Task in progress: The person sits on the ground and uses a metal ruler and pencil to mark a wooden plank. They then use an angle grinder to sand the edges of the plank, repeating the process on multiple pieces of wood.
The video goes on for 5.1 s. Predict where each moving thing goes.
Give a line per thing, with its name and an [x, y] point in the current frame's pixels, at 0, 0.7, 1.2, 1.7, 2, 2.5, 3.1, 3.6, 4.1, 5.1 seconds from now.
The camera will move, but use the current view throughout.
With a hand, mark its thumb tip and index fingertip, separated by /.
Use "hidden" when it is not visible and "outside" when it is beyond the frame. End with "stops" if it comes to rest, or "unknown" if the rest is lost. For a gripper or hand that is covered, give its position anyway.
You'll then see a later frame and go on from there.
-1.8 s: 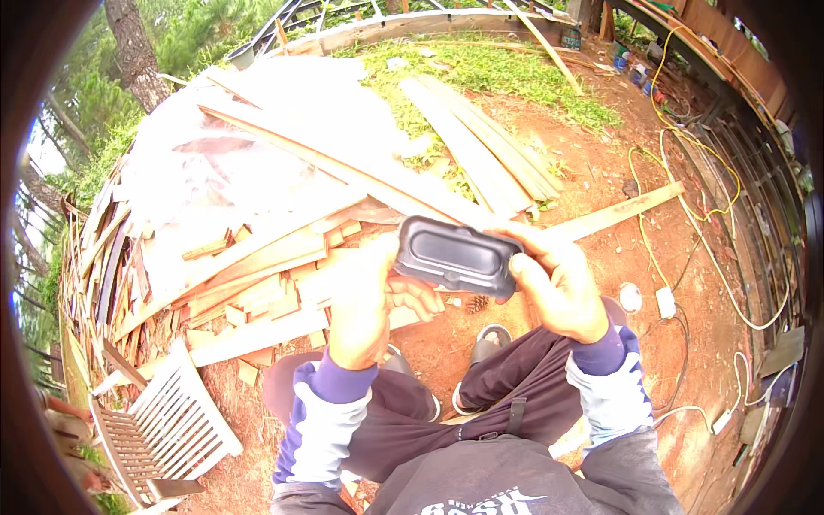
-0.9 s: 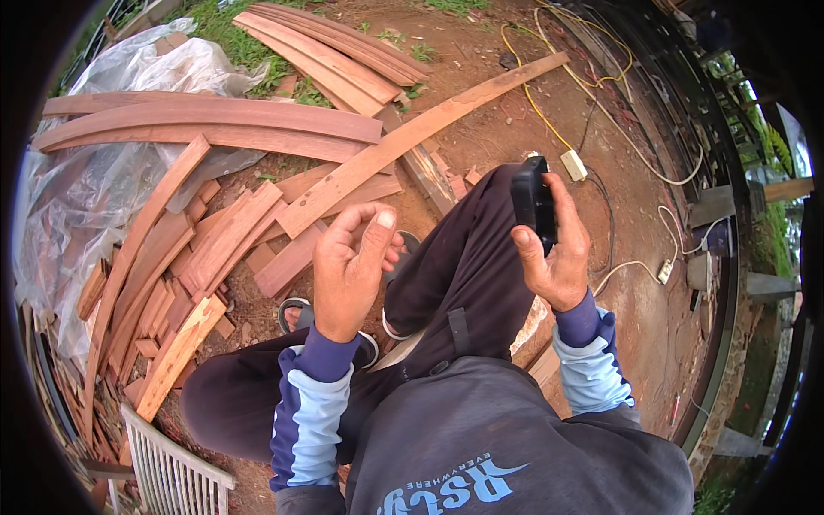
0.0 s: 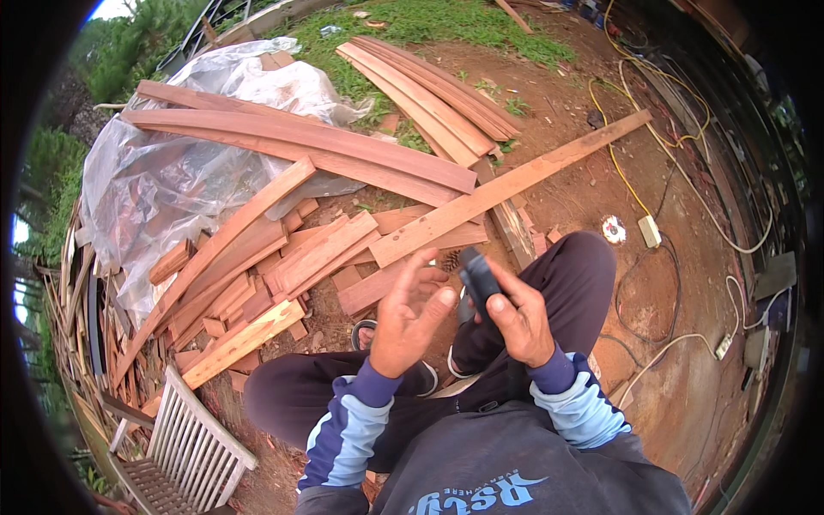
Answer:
black plastic case: [482, 286] [423, 257] [418, 205] [409, 222] [469, 254] [704, 482] hidden hidden hidden hidden
left hand: [446, 287]/[438, 255] [430, 265]/[420, 253] [398, 314]/[393, 291] [450, 319]/[446, 311] [485, 366]/[477, 354] unknown
right hand: [495, 296]/[486, 261] [430, 288]/[415, 213] [416, 183]/[410, 192] [414, 191]/[395, 213] [461, 232]/[458, 236] [702, 488]/[689, 465] unknown

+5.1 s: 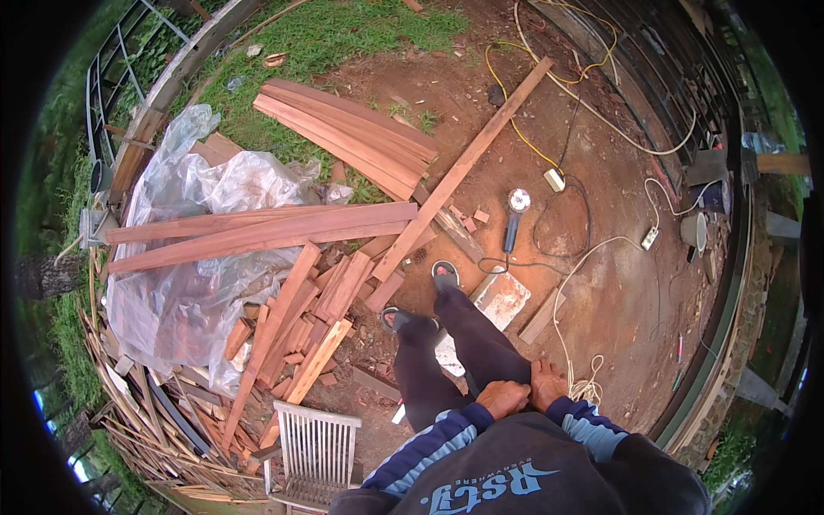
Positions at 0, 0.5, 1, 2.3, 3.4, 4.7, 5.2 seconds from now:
left hand: [524, 402]/[519, 398] [411, 310]/[408, 310] [359, 268]/[356, 268] [390, 311]/[382, 299] [379, 309]/[371, 299] [380, 311]/[370, 300] [375, 315]/[367, 305]
right hand: [528, 391]/[535, 370] [530, 313]/[530, 296] [412, 255]/[401, 245] [434, 216]/[431, 205] [437, 216]/[433, 206] [439, 220]/[436, 210] [439, 222]/[436, 211]

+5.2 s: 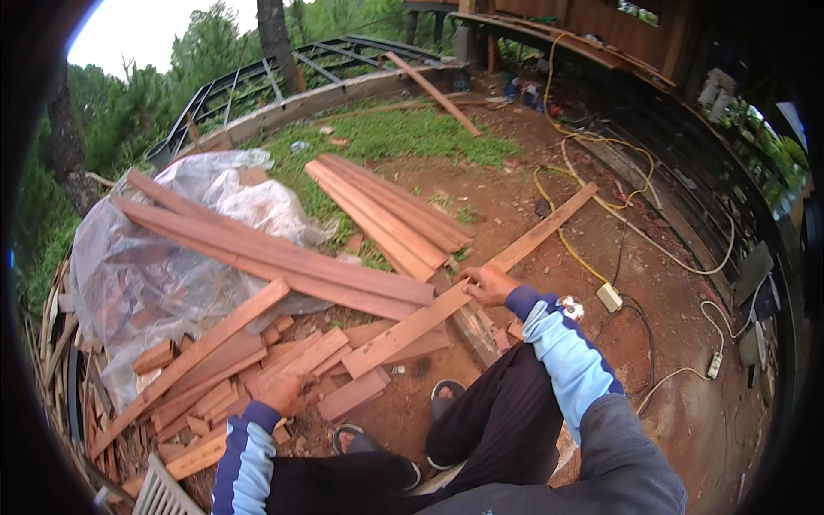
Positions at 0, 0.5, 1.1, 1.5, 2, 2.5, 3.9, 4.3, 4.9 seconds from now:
short reddish-brown wooden plank: [353, 395] [353, 395] [353, 395] [353, 395] [353, 395] [353, 395] [362, 389] [387, 373] [397, 375]
left hand: [320, 399]/[315, 382] [291, 399]/[282, 391] [391, 426]/[390, 426] [401, 421]/[398, 419] [397, 415]/[393, 411] [365, 395]/[352, 386] [365, 411]/[347, 386] [386, 378]/[393, 376] [376, 354]/[409, 353]

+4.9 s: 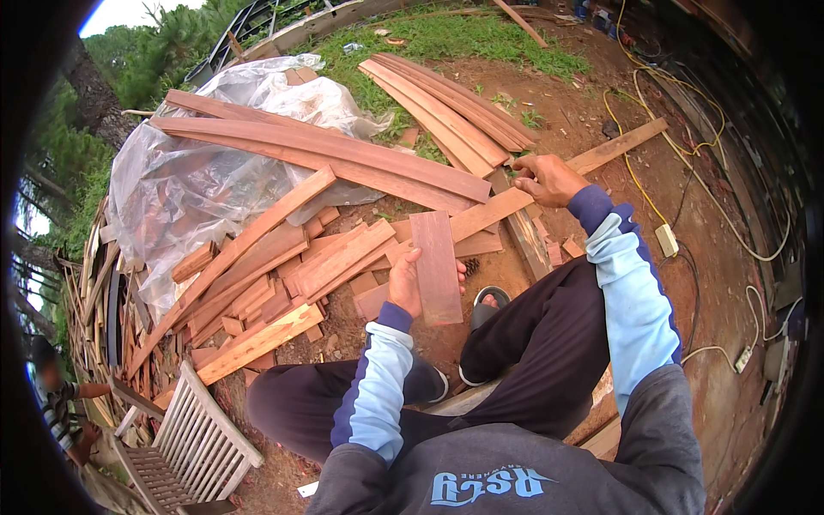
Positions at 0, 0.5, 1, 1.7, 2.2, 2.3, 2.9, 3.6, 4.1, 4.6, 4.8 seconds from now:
short reddish-brown wooden plank: [436, 268] [454, 275] [463, 285] [499, 263] [471, 286] [468, 291] [443, 304] [446, 288] [448, 281] [458, 290] [445, 298]
left hand: [417, 246]/[453, 250] [444, 253]/[469, 253] [461, 263]/[478, 263] [517, 293]/[478, 263] [472, 312]/[454, 284] [466, 317]/[451, 289] [440, 326]/[428, 299] [450, 312]/[428, 283] [455, 304]/[431, 278] [459, 316]/[439, 287] [447, 323]/[428, 294]
right hand: [518, 182]/[516, 168] [513, 182]/[514, 168] [487, 228]/[485, 220] [509, 233]/[513, 227] [508, 226]/[512, 219] [510, 224]/[513, 216] [516, 221]/[519, 211] [518, 222]/[521, 213] [517, 219]/[520, 210] [533, 193]/[534, 186] [557, 188]/[549, 189]

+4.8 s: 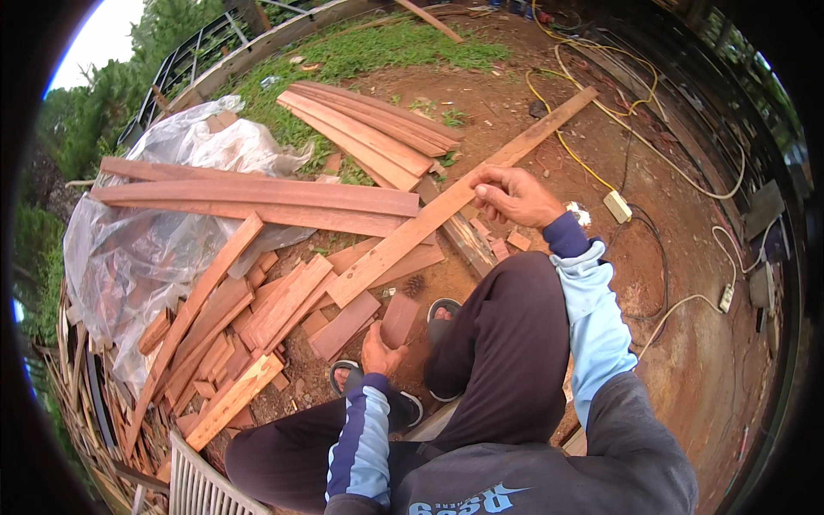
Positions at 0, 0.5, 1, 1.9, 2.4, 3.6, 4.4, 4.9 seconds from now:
short reddish-brown wooden plank: [398, 322] [414, 315] [428, 309] [405, 136] [350, 290] [343, 331] [331, 336] [348, 323]
metal try square ruler: outside outside outside outside outside outside [241, 413] [325, 308]
pink pencil: [333, 514] [333, 514] [333, 514] [333, 514] [330, 500] hidden [330, 378] [401, 319]
left hand: [405, 347]/[380, 321] [386, 365]/[366, 347] [430, 334]/[403, 302] [341, 514]/outside [341, 500]/[336, 498] [383, 478]/[387, 478] [299, 408]/[306, 406] [353, 339]/[323, 320]
right hand: [480, 189]/[473, 191] [448, 344]/[449, 339] [476, 293]/[477, 288] [409, 104]/[411, 105] [358, 260]/[361, 264] [380, 312]/[378, 316] [332, 377]/[331, 370] [388, 322]/[388, 320]

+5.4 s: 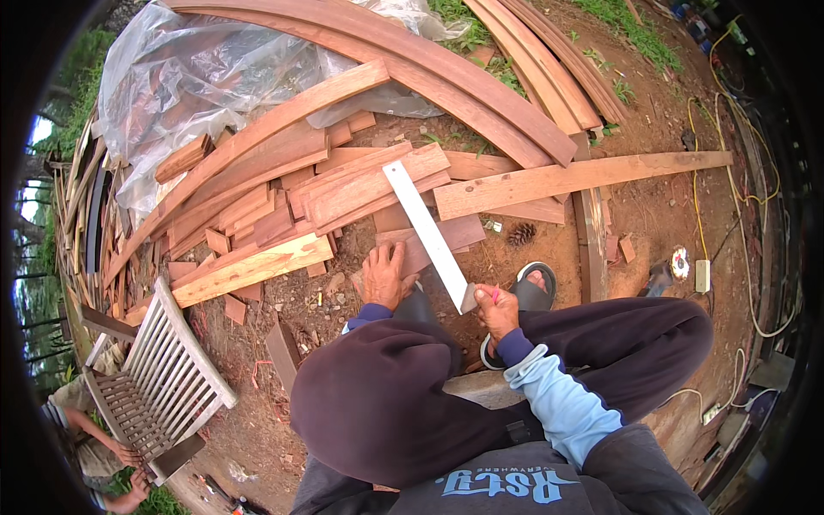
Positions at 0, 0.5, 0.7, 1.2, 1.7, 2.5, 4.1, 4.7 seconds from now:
metal try square ruler: [429, 237] [420, 235] [409, 226] [411, 220] stops
pink pencil: [493, 296] [482, 288] [467, 279] [467, 277] [468, 275] [469, 276] [453, 234] [440, 238]
left hand: [412, 276]/[400, 243] [416, 282]/[406, 247] [416, 282]/[408, 246] [415, 285]/[422, 247] [415, 284]/[426, 249] stops
right hand: [476, 289]/[472, 286] [466, 285]/[461, 283] [453, 274]/[447, 273] [452, 272]/[447, 270] [453, 269]/[448, 267] [453, 270]/[450, 267] [454, 242]/[460, 238] [441, 241]/[449, 241]

